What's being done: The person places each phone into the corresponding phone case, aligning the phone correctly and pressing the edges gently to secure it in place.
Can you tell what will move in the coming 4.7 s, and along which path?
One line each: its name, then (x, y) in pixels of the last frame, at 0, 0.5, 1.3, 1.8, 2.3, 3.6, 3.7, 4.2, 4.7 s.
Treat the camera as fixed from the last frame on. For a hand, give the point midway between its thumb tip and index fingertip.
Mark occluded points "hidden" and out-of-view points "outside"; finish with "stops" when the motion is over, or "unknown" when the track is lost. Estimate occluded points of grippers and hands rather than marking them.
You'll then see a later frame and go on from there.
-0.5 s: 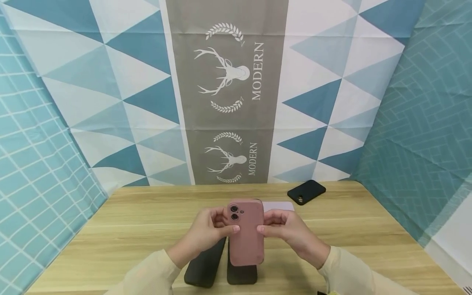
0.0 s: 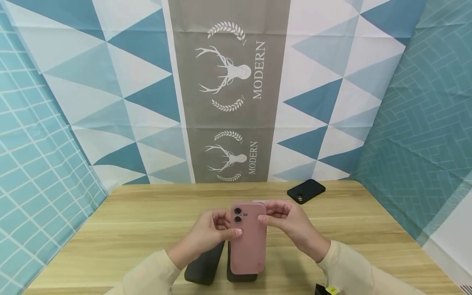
phone in pink case: (248, 239) (250, 247) (245, 254) (249, 256) (247, 258) (198, 208) (192, 212) (180, 222) (178, 225)
left hand: (234, 232) (239, 228) (237, 234) (237, 227) (233, 227) (187, 206) (180, 209) (168, 221) (165, 230)
right hand: (254, 216) (257, 220) (253, 224) (251, 224) (245, 237) (270, 226) (271, 225) (271, 225) (276, 222)

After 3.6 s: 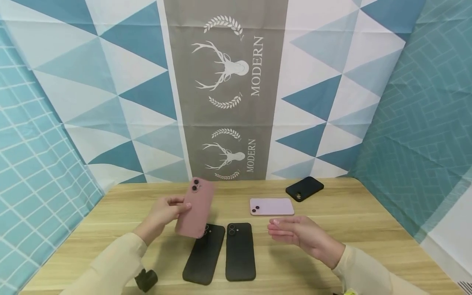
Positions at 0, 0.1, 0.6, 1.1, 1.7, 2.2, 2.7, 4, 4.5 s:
phone in pink case: (195, 208) (189, 212) (177, 223) (175, 225) (178, 224) (186, 221) stops
lavender phone: (271, 206) (271, 206) (271, 206) (271, 206) (271, 206) (271, 206) (281, 203) (266, 208) (272, 209)
black phone case: (305, 188) (305, 188) (305, 188) (305, 188) (299, 188) (299, 188) (300, 188) (300, 191) (316, 202)
left hand: (184, 205) (177, 208) (165, 221) (162, 229) (167, 231) (221, 211) (266, 209) (252, 206) (262, 217)
right hand: (268, 225) (269, 225) (269, 224) (275, 221) (302, 195) (304, 191) (305, 193) (302, 197) (314, 201)

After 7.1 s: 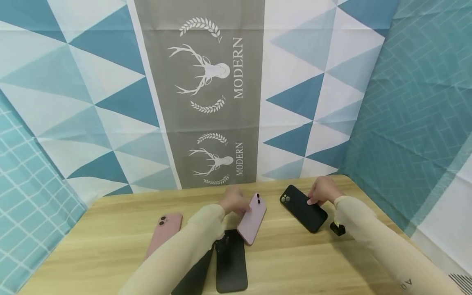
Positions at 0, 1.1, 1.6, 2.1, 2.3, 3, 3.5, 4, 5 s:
lavender phone: (252, 219) (240, 195) (239, 203) (238, 204) (238, 205) (246, 206) (243, 200) (244, 192) (240, 197)
black phone case: (303, 208) (260, 196) (255, 198) (252, 201) (253, 204) (246, 206) (243, 200) (244, 192) (240, 197)
left hand: (240, 209) (232, 194) (233, 198) (233, 201) (234, 203) (228, 206) (225, 201) (235, 218) (233, 223)
right hand: (307, 202) (270, 195) (265, 198) (261, 200) (260, 203) (253, 205) (247, 226) (246, 222) (242, 226)

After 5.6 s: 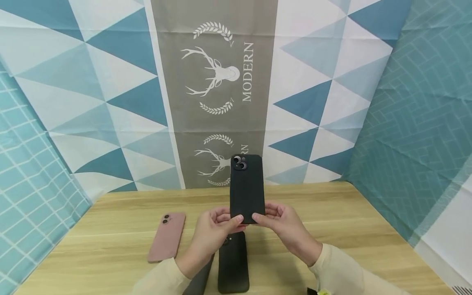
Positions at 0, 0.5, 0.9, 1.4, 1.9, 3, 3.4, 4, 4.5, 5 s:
lavender phone: (247, 189) (246, 199) (248, 200) (249, 208) (246, 219) (244, 236) (244, 241) (248, 247) (245, 245) (250, 255)
black phone case: (247, 189) (246, 199) (248, 200) (249, 208) (246, 219) (244, 236) (244, 241) (248, 247) (245, 245) (250, 255)
left hand: (239, 217) (238, 215) (239, 218) (242, 220) (237, 221) (234, 226) (234, 233) (238, 229) (233, 229) (238, 238)
right hand: (248, 213) (247, 223) (246, 221) (248, 216) (246, 227) (247, 230) (248, 222) (253, 229) (249, 220) (252, 224)

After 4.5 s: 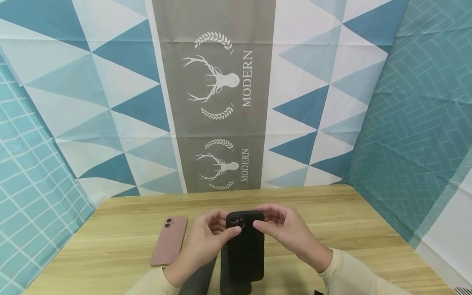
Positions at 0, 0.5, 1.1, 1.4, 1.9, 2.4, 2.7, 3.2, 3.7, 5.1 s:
lavender phone: (246, 246) (251, 255) (252, 258) (249, 259) (247, 255) (249, 252) (249, 247) (244, 239) (247, 231) (279, 230)
black phone case: (246, 246) (251, 255) (252, 258) (249, 259) (247, 255) (249, 252) (249, 247) (244, 239) (247, 231) (279, 230)
left hand: (234, 230) (239, 239) (236, 231) (233, 229) (228, 223) (234, 228) (241, 237) (234, 238) (233, 231) (206, 228)
right hand: (250, 221) (253, 225) (252, 227) (250, 228) (246, 241) (247, 237) (248, 230) (247, 230) (247, 229) (283, 226)

